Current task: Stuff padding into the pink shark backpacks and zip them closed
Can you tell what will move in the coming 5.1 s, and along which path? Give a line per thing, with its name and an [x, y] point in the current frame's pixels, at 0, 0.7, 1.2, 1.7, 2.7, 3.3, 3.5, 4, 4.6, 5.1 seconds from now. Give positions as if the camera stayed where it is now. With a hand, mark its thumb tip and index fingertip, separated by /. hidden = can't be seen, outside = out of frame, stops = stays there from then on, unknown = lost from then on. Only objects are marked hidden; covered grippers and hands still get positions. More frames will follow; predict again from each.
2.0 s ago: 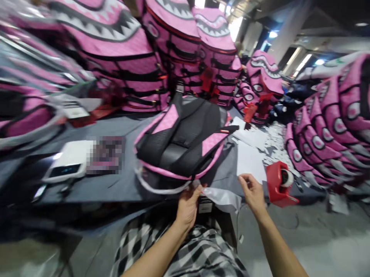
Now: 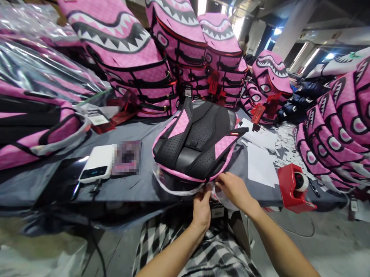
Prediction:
pink shark backpack: [197, 146] [197, 146] [197, 146] [197, 146] [205, 153] [201, 150] [205, 153] [210, 161] [217, 151] [210, 147]
thin white wrapping sheet: [221, 195] [220, 200] [226, 208] hidden hidden hidden hidden hidden hidden hidden
left hand: [211, 186]/[211, 183] [210, 184]/[207, 182] [214, 196]/[207, 189] [178, 136]/[175, 143] unknown
right hand: [217, 182]/[218, 185] [214, 186]/[215, 188] [216, 190]/[220, 192] [257, 172]/[253, 169] [171, 124]/[176, 128] [172, 110]/[167, 103] [182, 103]/[179, 103] [239, 144]/[242, 151] [249, 123]/[252, 122] [250, 128]/[255, 130]

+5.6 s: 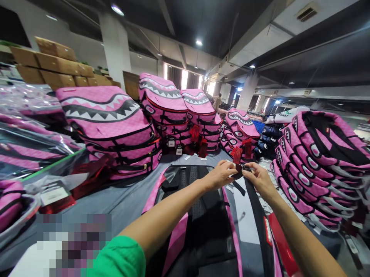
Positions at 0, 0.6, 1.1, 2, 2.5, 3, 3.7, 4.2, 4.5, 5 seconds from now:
pink shark backpack: [199, 223] [195, 234] [190, 223] [190, 223] [189, 249] [195, 238] [190, 218] [193, 221] [193, 223] [196, 241]
left hand: [234, 177]/[238, 176] [221, 214]/[221, 220] [181, 176]/[177, 179] [188, 177]/[181, 167] [185, 194]/[179, 187] [202, 203]/[194, 190] [206, 229]/[203, 226] [204, 240]/[202, 232] [190, 225]/[197, 219] [202, 261]/[203, 229]
right hand: [242, 169]/[243, 167] [214, 168]/[220, 166] [203, 168]/[205, 165] [196, 178]/[202, 166] [192, 198]/[198, 183] [191, 184]/[199, 177] [193, 199]/[192, 189] [188, 262]/[182, 260] outside [192, 233]/[185, 231]

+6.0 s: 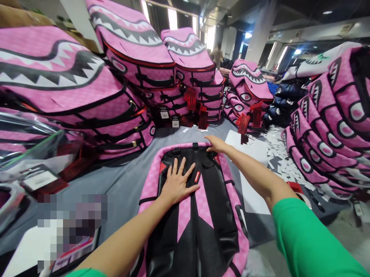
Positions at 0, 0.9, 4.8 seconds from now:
pink shark backpack: [194, 215] [200, 200] hidden
pink shark backpack: [61, 81] [61, 81] [208, 200]
left hand: [198, 185]/[195, 164] [201, 187]/[200, 166] [227, 257]/[219, 274]
right hand: [208, 151]/[204, 141] [200, 150]/[200, 147] unknown

